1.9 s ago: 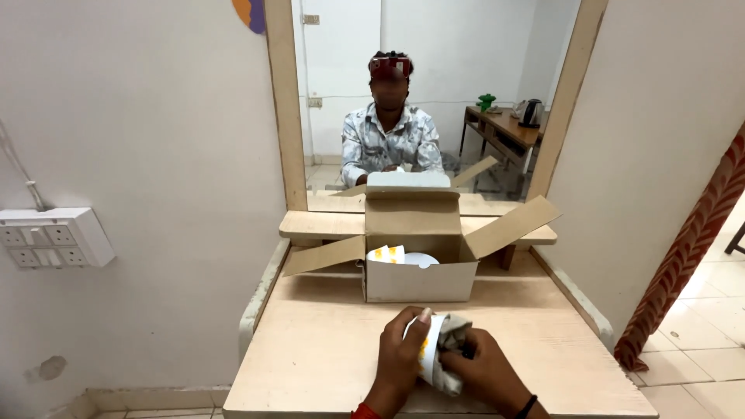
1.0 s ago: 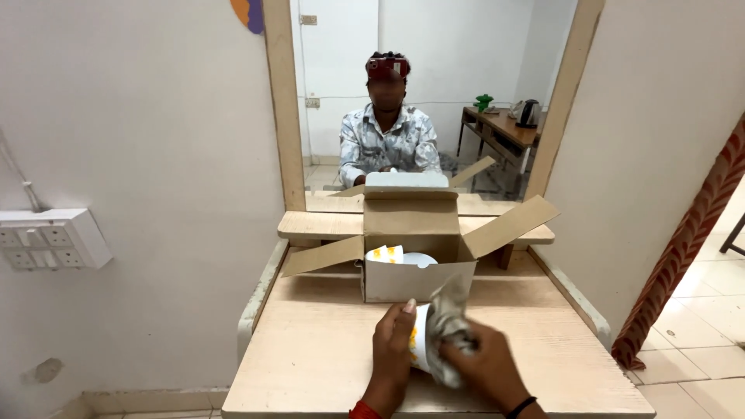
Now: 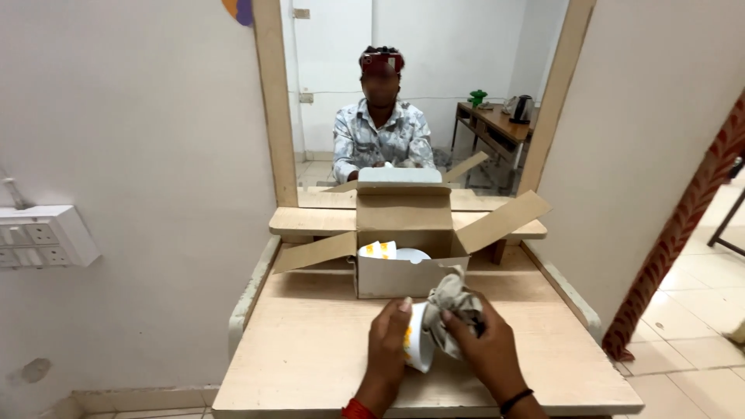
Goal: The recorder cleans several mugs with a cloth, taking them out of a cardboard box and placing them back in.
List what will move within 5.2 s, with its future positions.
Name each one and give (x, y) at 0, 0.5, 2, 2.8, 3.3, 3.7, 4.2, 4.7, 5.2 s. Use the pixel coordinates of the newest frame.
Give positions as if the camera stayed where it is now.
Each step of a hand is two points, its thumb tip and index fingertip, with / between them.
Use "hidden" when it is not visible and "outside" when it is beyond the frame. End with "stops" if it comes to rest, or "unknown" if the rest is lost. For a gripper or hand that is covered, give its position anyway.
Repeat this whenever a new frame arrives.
white mug with yellow pattern: (417, 336) (413, 346) (407, 330) (401, 330) (403, 334) (400, 329) (408, 340) (399, 330) (408, 336)
grey cleaning cloth: (451, 312) (437, 326) (433, 332) (430, 330) (431, 318) (432, 331) (431, 309) (432, 337) (437, 328)
left hand: (403, 302)/(418, 313) (403, 307)/(419, 312) (393, 302)/(413, 299) (385, 304)/(408, 299) (392, 305)/(410, 299) (386, 305)/(406, 303) (399, 315)/(414, 311) (380, 303)/(401, 300) (397, 310)/(414, 308)
right hand: (444, 315)/(449, 303) (445, 324)/(436, 319) (424, 341)/(433, 321) (424, 334)/(432, 312) (426, 341)/(424, 306) (422, 342)/(428, 309) (432, 333)/(427, 301) (418, 341)/(421, 324) (427, 336)/(433, 307)

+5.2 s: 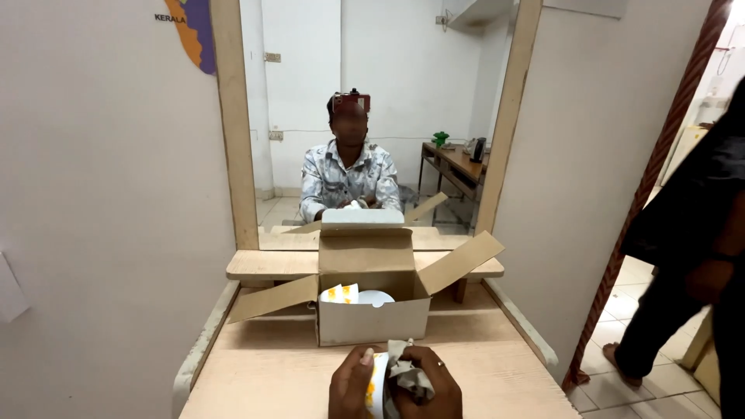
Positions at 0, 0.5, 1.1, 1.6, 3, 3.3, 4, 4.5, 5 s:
white mug with yellow pattern: (377, 383) (365, 373) (362, 376) (383, 390) (372, 369) (386, 389) (377, 367) (376, 382) (369, 370)
grey cleaning cloth: (406, 374) (394, 387) (397, 381) (417, 368) (392, 385) (416, 377) (393, 397) (409, 388) (382, 403)
left hand: (366, 356)/(383, 352) (345, 347)/(370, 344) (342, 350)/(366, 349) (373, 357)/(388, 363) (360, 353)/(380, 348) (376, 360)/(392, 358) (368, 352)/(382, 354) (358, 357)/(381, 353) (348, 354)/(362, 354)
right hand: (395, 382)/(401, 351) (394, 404)/(385, 366) (390, 399)/(395, 385) (407, 370)/(413, 341) (399, 389)/(399, 354) (422, 372)/(424, 348) (393, 393)/(396, 372) (411, 373)/(411, 361) (372, 403)/(373, 392)

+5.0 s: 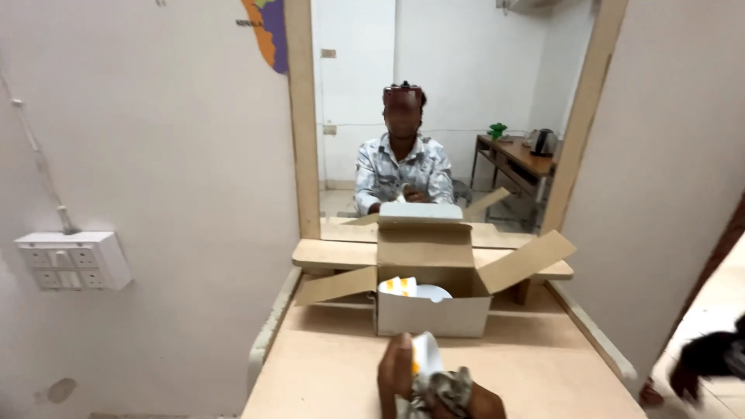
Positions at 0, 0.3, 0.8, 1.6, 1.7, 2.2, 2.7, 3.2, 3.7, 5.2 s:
white mug with yellow pattern: (424, 358) (425, 356) (408, 347) (419, 362) (413, 357) (425, 352) (438, 336) (428, 291) (451, 316) (482, 310)
grey cleaning cloth: (440, 392) (450, 355) (431, 384) (454, 359) (440, 377) (433, 381) (446, 363) (427, 317) (481, 292) (513, 308)
left hand: (404, 341)/(416, 342) (421, 350)/(434, 336) (380, 333)/(408, 330) (401, 338)/(422, 333) (391, 335)/(415, 332) (407, 334)/(420, 335) (418, 316)/(432, 325) (401, 275)/(423, 278) (438, 281)/(452, 284) (460, 273)/(480, 289)
right hand: (430, 391)/(431, 380) (450, 341)/(457, 330) (437, 375)/(434, 358) (452, 364)/(458, 348) (441, 376)/(448, 356) (417, 389)/(432, 367) (427, 371)/(436, 354) (414, 322)/(426, 303) (470, 280)/(477, 268) (502, 314)/(504, 291)

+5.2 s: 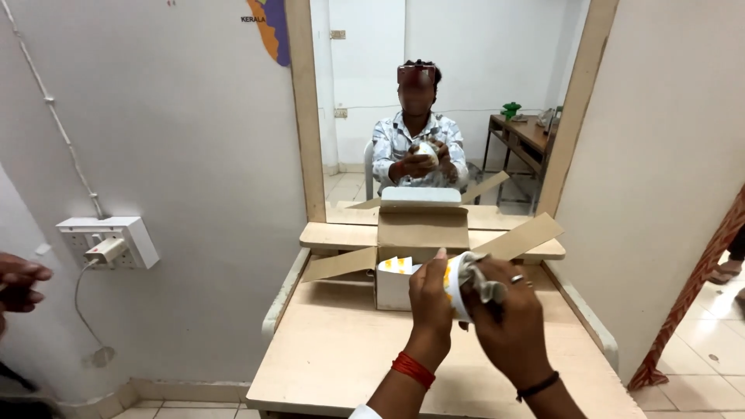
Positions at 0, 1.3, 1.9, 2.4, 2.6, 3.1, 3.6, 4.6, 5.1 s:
white mug with yellow pattern: (459, 286) (471, 298) (459, 311) (441, 322) (443, 332) (440, 333) (428, 329) (426, 311) (424, 323)
grey cleaning cloth: (481, 283) (497, 279) (479, 297) (455, 305) (466, 311) (462, 312) (454, 329) (433, 329) (449, 329)
left hand: (439, 253)/(458, 267) (453, 260)/(473, 274) (447, 275)/(473, 284) (435, 289)/(449, 292) (434, 301)/(446, 303) (427, 300)/(445, 310) (419, 301)/(439, 308) (406, 297)/(424, 309) (408, 297)/(429, 303)
right hand: (470, 288)/(473, 268) (489, 268)/(496, 258) (480, 303)/(479, 278) (465, 310)/(467, 287) (463, 306)/(464, 295) (459, 308)/(460, 303) (441, 338)/(448, 320) (423, 322)/(437, 317) (453, 315)/(461, 325)

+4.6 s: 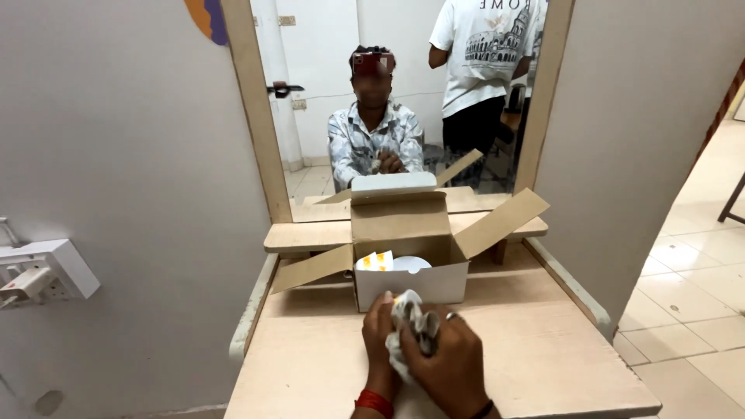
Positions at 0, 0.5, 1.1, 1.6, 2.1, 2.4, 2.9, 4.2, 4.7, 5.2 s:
white mug with yellow pattern: (404, 310) (402, 324) (400, 313) (406, 324) (395, 307) (412, 296) (437, 300) (428, 321) (431, 318) (424, 316)
grey cleaning cloth: (413, 332) (430, 325) (393, 355) (424, 302) (385, 356) (435, 332) (456, 337) (440, 363) (443, 359) (440, 354)
dark smartphone: outside outside outside outside outside outside outside (276, 367) hidden hidden
left hand: (381, 298)/(402, 307) (382, 298)/(405, 301) (373, 302)/(394, 297) (374, 301)/(395, 298) (379, 301)/(388, 294) (316, 330)/(342, 315) (280, 361)/(276, 339) (223, 361)/(220, 351) unknown
right hand: (402, 326)/(416, 318) (433, 310)/(442, 319) (396, 343)/(412, 344) (430, 298)/(440, 285) (385, 346)/(411, 320) (428, 314)/(443, 303) (450, 313)/(466, 320) (447, 346)/(441, 324) (452, 346)/(444, 324) (445, 345)/(443, 324)

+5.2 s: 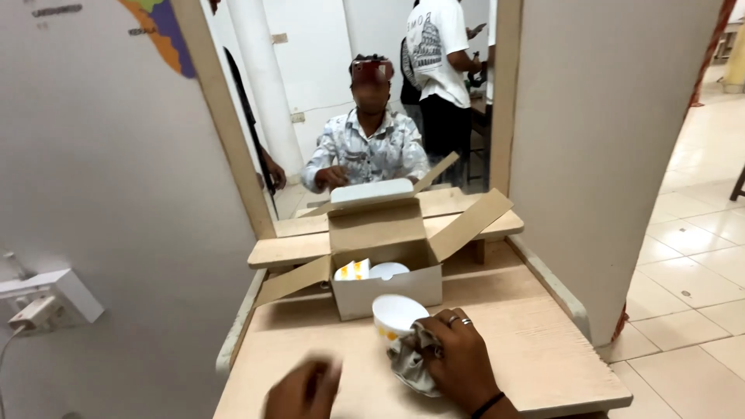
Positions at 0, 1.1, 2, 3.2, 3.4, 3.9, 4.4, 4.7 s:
white mug with yellow pattern: (398, 319) (374, 335) (382, 355) (365, 326) (374, 322) (367, 340) (376, 345) (379, 337)
grey cleaning cloth: (414, 355) (392, 346) (400, 331) (387, 347) (365, 366) (388, 353) (388, 331) (392, 366)
left hand: (338, 344)/(340, 343) (359, 312)/(376, 306) (369, 322)/(386, 320) (340, 314)/(363, 309) (347, 310)/(369, 307) (348, 318)/(368, 311) (358, 317)/(377, 310) (363, 315)/(376, 311)
right hand: (420, 346)/(417, 326) (388, 351)/(381, 327) (400, 341)/(406, 312) (399, 352)/(399, 335) (381, 378)/(378, 350) (398, 344)/(396, 321) (393, 349)/(390, 310) (394, 358)/(381, 334)

